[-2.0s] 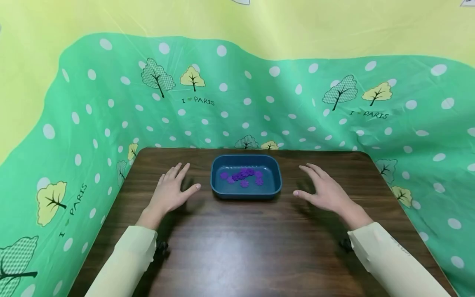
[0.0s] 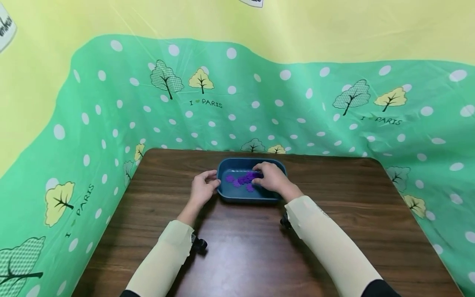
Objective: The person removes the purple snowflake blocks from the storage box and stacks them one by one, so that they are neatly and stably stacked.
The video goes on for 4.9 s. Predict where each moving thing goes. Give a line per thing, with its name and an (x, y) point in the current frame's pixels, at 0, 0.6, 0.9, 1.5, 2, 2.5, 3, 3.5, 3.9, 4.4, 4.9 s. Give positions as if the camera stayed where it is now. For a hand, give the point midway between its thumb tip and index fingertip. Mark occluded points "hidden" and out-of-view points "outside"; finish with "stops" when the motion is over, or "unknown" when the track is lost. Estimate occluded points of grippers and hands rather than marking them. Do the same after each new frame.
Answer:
purple snowflake block: (255, 175) (255, 175) (254, 175) (254, 176) (254, 176) (256, 174) (263, 171) (278, 171) (290, 175) (299, 181) (299, 184)
right hand: (260, 176) (260, 177) (262, 177) (262, 177) (261, 177) (264, 174) (270, 172) (285, 172) (298, 175) (308, 182) (309, 185)

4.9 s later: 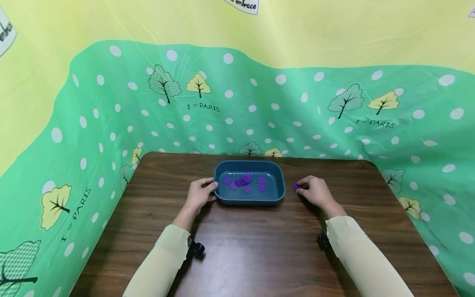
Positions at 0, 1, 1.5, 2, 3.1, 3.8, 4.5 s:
right hand: (306, 188) (305, 187) (305, 183) (300, 173) (262, 173) (255, 177) (253, 180)

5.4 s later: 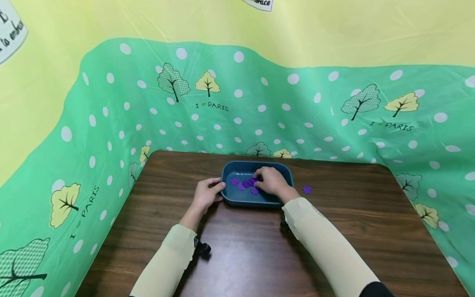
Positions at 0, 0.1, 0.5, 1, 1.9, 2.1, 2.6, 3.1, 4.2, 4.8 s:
purple snowflake block: (253, 181) (253, 181) (254, 180) (259, 178) (276, 177) (285, 177) (301, 179) (306, 187) stops
right hand: (261, 181) (261, 181) (263, 180) (267, 178) (286, 178) (293, 178) (310, 182) (316, 189) stops

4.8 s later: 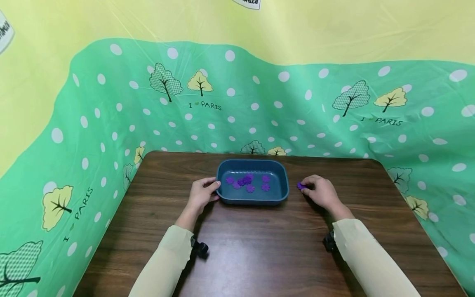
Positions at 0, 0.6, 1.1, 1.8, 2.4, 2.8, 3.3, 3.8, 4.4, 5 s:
right hand: (311, 188) (312, 188) (311, 188) (310, 187) (310, 188) (311, 186) (311, 174) (289, 167) (264, 179) (257, 187)

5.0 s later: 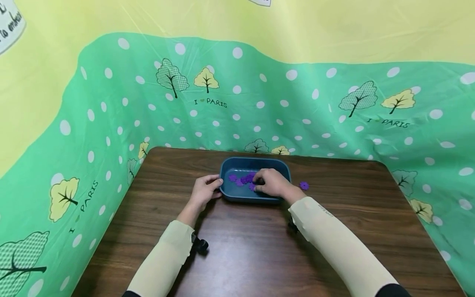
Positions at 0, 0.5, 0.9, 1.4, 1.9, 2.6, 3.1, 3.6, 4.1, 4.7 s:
purple snowflake block: (252, 186) (252, 186) (252, 186) (251, 187) (251, 187) (254, 181) (263, 176) (275, 174) (289, 174) (305, 180)
right hand: (260, 186) (259, 188) (258, 187) (258, 188) (257, 188) (260, 183) (269, 178) (282, 175) (297, 175) (314, 181)

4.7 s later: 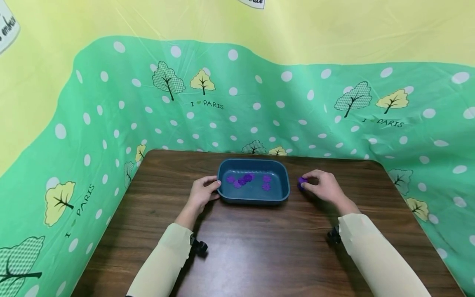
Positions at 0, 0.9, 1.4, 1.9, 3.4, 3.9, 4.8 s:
right hand: (311, 181) (311, 186) (310, 186) (311, 185) (311, 187) (311, 184) (289, 171)

